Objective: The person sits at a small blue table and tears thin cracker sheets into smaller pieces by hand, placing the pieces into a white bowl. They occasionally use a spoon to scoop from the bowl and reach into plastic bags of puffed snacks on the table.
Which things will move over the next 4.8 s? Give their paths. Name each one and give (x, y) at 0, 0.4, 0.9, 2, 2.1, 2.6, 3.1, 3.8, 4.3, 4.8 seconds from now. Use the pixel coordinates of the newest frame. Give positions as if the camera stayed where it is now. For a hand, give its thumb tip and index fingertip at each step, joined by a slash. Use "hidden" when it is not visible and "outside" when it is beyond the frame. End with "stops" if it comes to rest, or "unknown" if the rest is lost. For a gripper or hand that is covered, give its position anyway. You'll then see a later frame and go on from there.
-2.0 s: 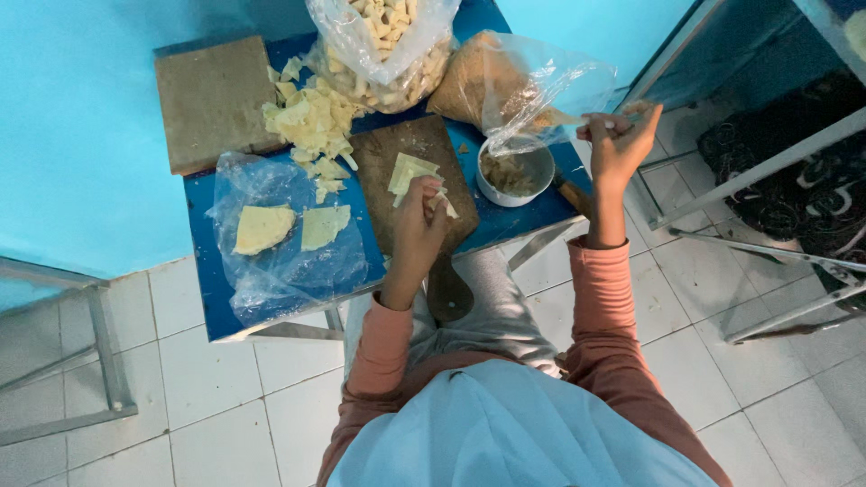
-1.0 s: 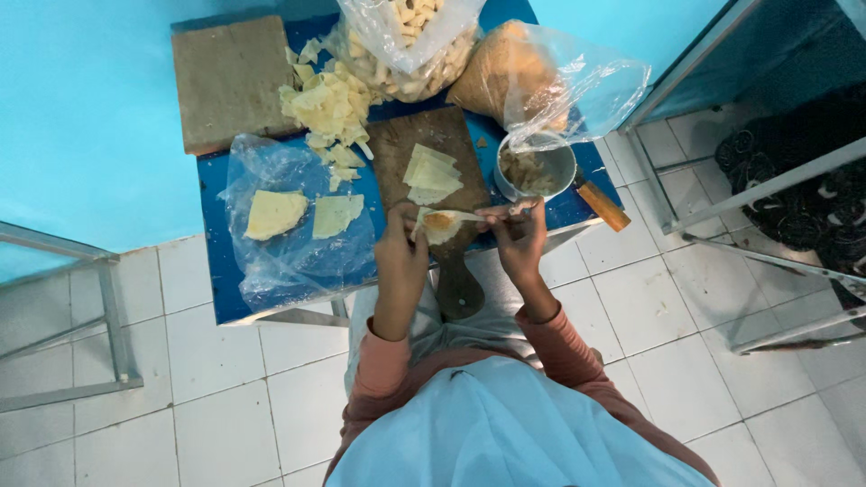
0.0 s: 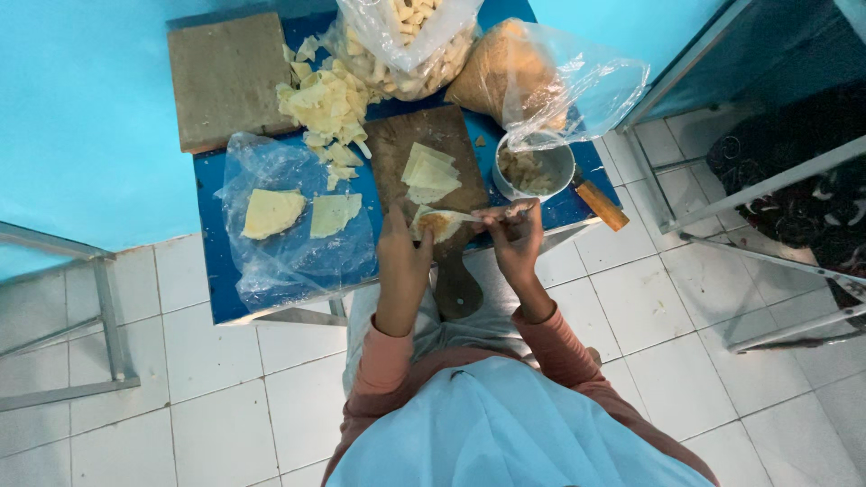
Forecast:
small white plastic spoon: (457, 216) (487, 202) (576, 117) (560, 121) stops
left hand: (429, 227)/(402, 197) (418, 231)/(404, 203) (418, 232)/(401, 200) (422, 226)/(421, 210) (423, 229)/(422, 211) (423, 227)/(422, 208) (424, 230)/(426, 222) stops
right hand: (489, 216)/(511, 212) (525, 206)/(546, 202) (613, 116)/(661, 90) (450, 219)/(465, 187) (449, 217)/(463, 190) (439, 224)/(437, 200) (448, 240)/(441, 213) (444, 238)/(438, 202) (440, 226)/(430, 201) (439, 231)/(431, 203)

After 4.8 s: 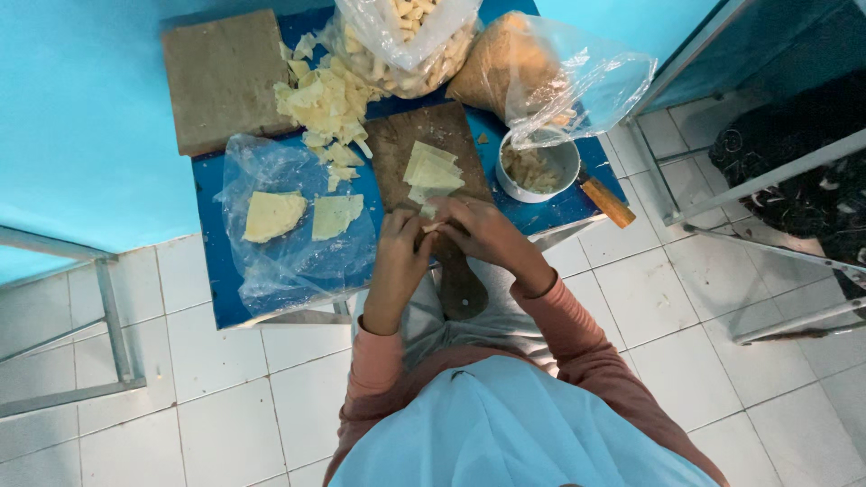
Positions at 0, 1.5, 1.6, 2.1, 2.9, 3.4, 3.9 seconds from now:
small white plastic spoon: (563, 118) (563, 118) (563, 118) (563, 118) (574, 113) (553, 90) (559, 103)
thin pale yellow pastry sheet: (430, 222) (422, 204) (421, 199) (444, 207) hidden hidden hidden
thin pale yellow pastry sheet: hidden hidden hidden hidden (433, 171) (433, 171) (440, 199)
left hand: (432, 237)/(429, 222) (413, 204)/(409, 193) (409, 206)/(405, 190) (435, 219)/(420, 193) (425, 192)/(413, 185) (419, 180)/(403, 160) (426, 205)/(413, 182)
right hand: (440, 230)/(432, 202) (433, 208)/(422, 184) (433, 206)/(424, 174) (459, 215)/(444, 163) (584, 99)/(589, 83) (552, 75)/(555, 77) (584, 82)/(592, 58)

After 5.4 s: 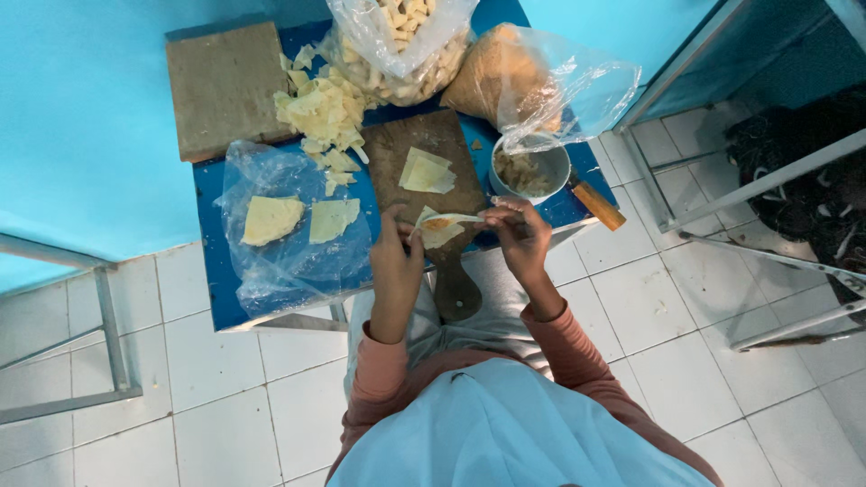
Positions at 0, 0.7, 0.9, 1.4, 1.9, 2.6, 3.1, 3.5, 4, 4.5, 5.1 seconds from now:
small white plastic spoon: (460, 219) (460, 221) (459, 222) (460, 223) (464, 216) (557, 124) stops
left hand: (417, 232)/(402, 205) (426, 246)/(408, 208) (422, 240)/(407, 202) (433, 232)/(405, 201) (423, 233)/(401, 203) (417, 238)/(400, 204) (417, 233)/(412, 209) (431, 240)/(430, 227) (433, 238)/(431, 230) stops
right hand: (492, 216)/(498, 202) (493, 222)/(497, 205) (493, 223)/(497, 207) (495, 227)/(495, 218) (496, 221)/(502, 202) (592, 144)/(616, 112) (461, 236)/(462, 201) (464, 233)/(468, 194) (445, 235)/(450, 209) (451, 249)/(439, 217) (447, 244)/(436, 212)

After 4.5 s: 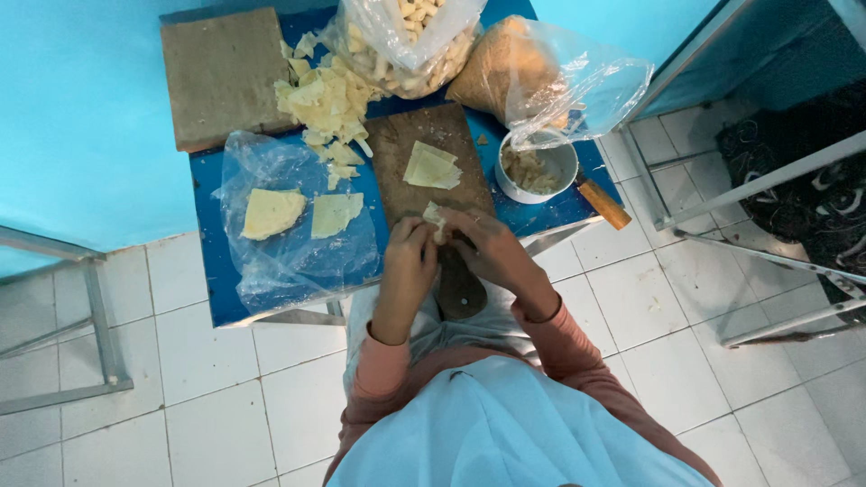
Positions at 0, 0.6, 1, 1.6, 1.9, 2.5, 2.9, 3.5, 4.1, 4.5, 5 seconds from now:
small white plastic spoon: (563, 120) (563, 120) (563, 120) (563, 120) (563, 120) (563, 120) (563, 120) (563, 120) (576, 118) (558, 97) (562, 91)
thin pale yellow pastry sheet: (436, 223) (435, 217) (435, 213) (433, 212) (435, 212) (430, 206) (429, 203) (469, 170) hidden hidden hidden
left hand: (430, 237)/(433, 227) (435, 235)/(435, 229) (431, 223)/(433, 218) (433, 227)/(432, 221) (427, 221)/(429, 212) (423, 213)/(421, 204) (418, 199)/(416, 190) (426, 196)/(413, 174) (418, 177)/(406, 164) (410, 177)/(394, 164) (418, 170)/(408, 159)
right hand: (453, 244)/(442, 212) (449, 238)/(439, 206) (447, 222)/(433, 191) (443, 224)/(428, 191) (446, 214)/(429, 187) (442, 209)/(428, 186) (442, 208)/(429, 178) (481, 170)/(461, 117) (583, 121)/(591, 102) (557, 94)/(564, 79) (560, 88)/(574, 55)

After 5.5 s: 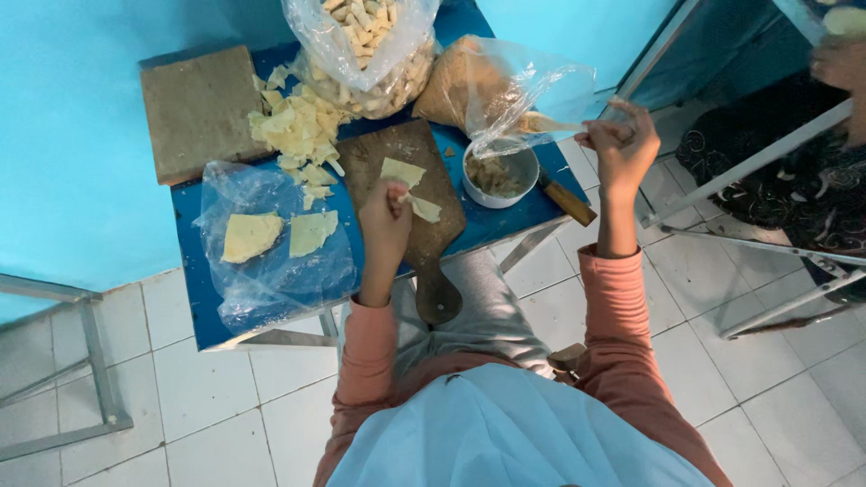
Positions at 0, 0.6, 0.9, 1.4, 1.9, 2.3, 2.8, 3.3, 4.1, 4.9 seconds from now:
small white plastic spoon: (563, 126) (445, 227) (439, 231) (535, 180) (522, 126) stops
thin pale yellow pastry sheet: (424, 208) (416, 235) (418, 236) (419, 234) (423, 235) (419, 236) (414, 229) (414, 233) (415, 225) (410, 219)
left hand: (407, 199)/(404, 187) (401, 244)/(393, 223) (401, 246)/(389, 221) (398, 239)/(387, 217) (409, 240)/(403, 221) (412, 243)/(410, 237) (415, 244)/(410, 232) (418, 254)/(415, 239) (411, 235)/(409, 230) (403, 227)/(404, 222)
right hand: (593, 120)/(608, 100) (478, 225)/(486, 205) (472, 242)/(478, 229) (568, 194)/(591, 186) (485, 200)/(492, 182) (439, 237)/(440, 203) (428, 243)/(426, 214) (431, 250)/(419, 225) (427, 235)/(411, 206) (422, 224)/(405, 199)

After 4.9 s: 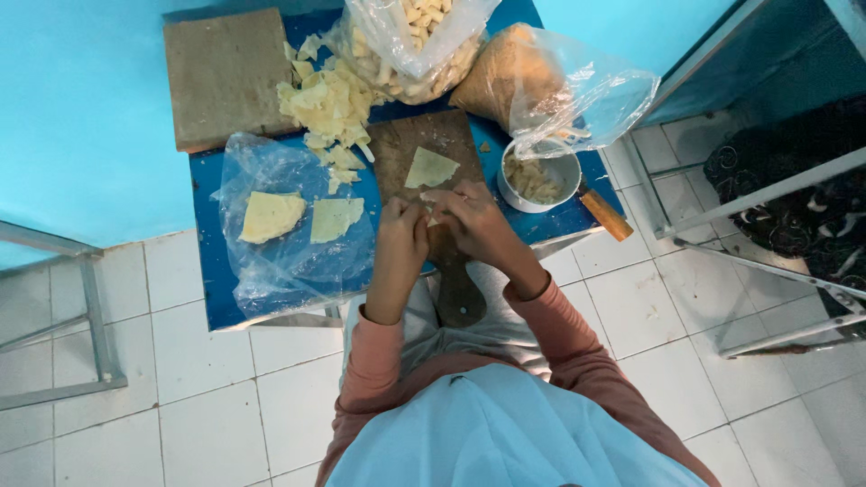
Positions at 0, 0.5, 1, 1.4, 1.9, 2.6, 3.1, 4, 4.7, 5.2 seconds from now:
small white plastic spoon: (568, 134) (568, 134) (568, 134) (568, 134) (568, 134) (562, 107) (556, 104) (605, 124) (466, 233) (591, 192)
thin pale yellow pastry sheet: (432, 212) (428, 210) (431, 204) (462, 204) hidden hidden hidden hidden hidden hidden
thin pale yellow pastry sheet: (429, 168) (429, 168) (429, 168) (429, 168) (429, 168) (437, 167) (449, 219) (440, 228) (441, 234) (445, 235)
left hand: (423, 220)/(425, 215) (418, 217)/(418, 208) (416, 208)/(413, 190) (427, 211)/(413, 186) (417, 161)/(385, 131) (416, 152)/(410, 133) (431, 208)/(426, 187) (415, 228)/(399, 193) (419, 238)/(401, 205) (413, 232)/(415, 221)
right hand: (443, 219)/(430, 193) (440, 206)/(425, 188) (441, 204)/(436, 165) (468, 212)/(448, 160) (563, 113)/(566, 90) (550, 96)/(563, 93) (543, 92)/(545, 64) (633, 114)/(647, 96) (495, 236)/(499, 223) (601, 196)/(614, 192)

